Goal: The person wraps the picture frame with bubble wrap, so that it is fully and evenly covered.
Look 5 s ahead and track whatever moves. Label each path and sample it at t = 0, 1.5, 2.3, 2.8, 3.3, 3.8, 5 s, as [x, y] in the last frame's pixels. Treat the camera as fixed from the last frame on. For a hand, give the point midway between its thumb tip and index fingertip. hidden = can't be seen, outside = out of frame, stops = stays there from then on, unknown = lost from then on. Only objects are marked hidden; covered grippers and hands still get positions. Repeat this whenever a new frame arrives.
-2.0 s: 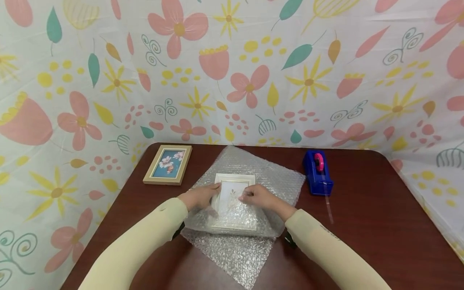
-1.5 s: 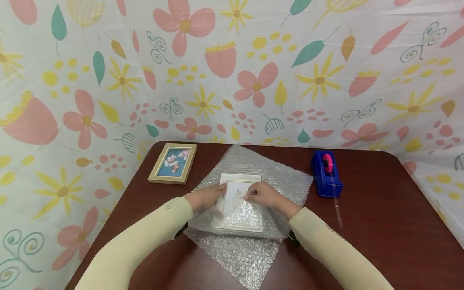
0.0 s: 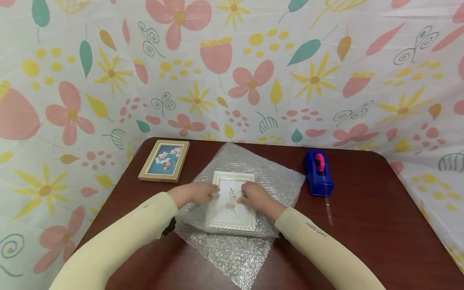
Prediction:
left hand: [225, 193] [247, 220] [249, 221] unknown
right hand: [249, 200] [248, 201] [269, 164] [278, 161] [266, 153] [242, 161] [245, 163]

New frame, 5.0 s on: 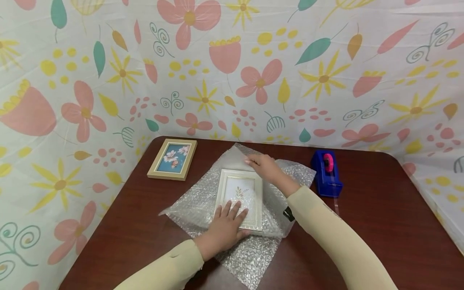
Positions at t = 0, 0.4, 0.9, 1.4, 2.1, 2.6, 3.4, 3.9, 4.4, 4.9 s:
right hand: [252, 162] [248, 178] [246, 190] [247, 196] [246, 200] [246, 201] [250, 202] [260, 189] [279, 181] [291, 177]

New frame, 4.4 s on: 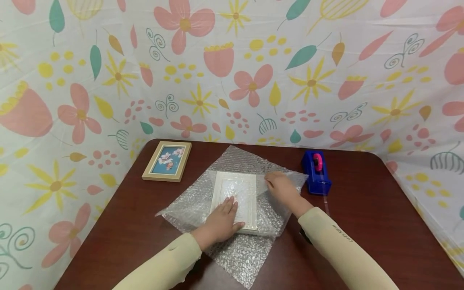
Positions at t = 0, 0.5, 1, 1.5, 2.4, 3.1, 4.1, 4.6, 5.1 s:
right hand: [272, 181] [283, 176] [286, 180] [289, 181] [294, 176] [295, 168] [300, 181] [297, 171] [284, 161]

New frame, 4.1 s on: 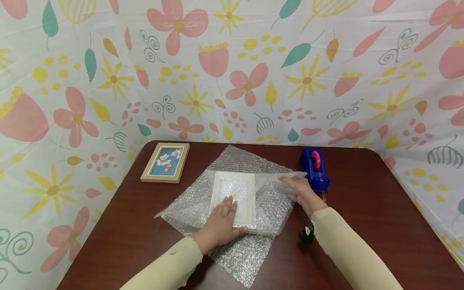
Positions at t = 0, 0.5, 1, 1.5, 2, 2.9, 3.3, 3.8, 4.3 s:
right hand: [298, 179] [296, 169] [282, 159] [264, 159] [252, 164] [243, 170] [245, 185] [243, 187] [240, 187]

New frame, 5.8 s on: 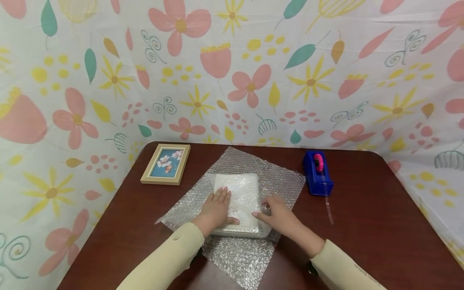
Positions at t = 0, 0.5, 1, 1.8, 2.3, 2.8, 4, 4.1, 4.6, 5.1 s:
left hand: [243, 207] [242, 207] [243, 206] [242, 206] [242, 206] [242, 206] [245, 203] [247, 203] [215, 233] [210, 227]
right hand: [264, 210] [264, 226] [265, 232] [261, 201] [248, 193] [241, 195] [244, 204] stops

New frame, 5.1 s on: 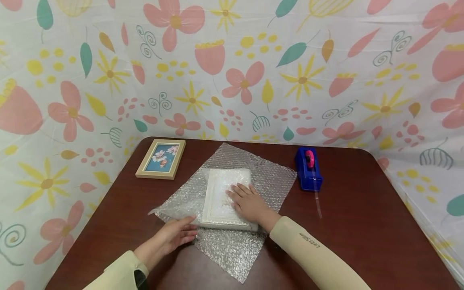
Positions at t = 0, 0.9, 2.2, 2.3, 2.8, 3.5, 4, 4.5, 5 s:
left hand: [203, 220] [195, 203] [187, 208] [189, 203] [206, 192] [228, 194] [240, 203] [250, 210] [241, 210]

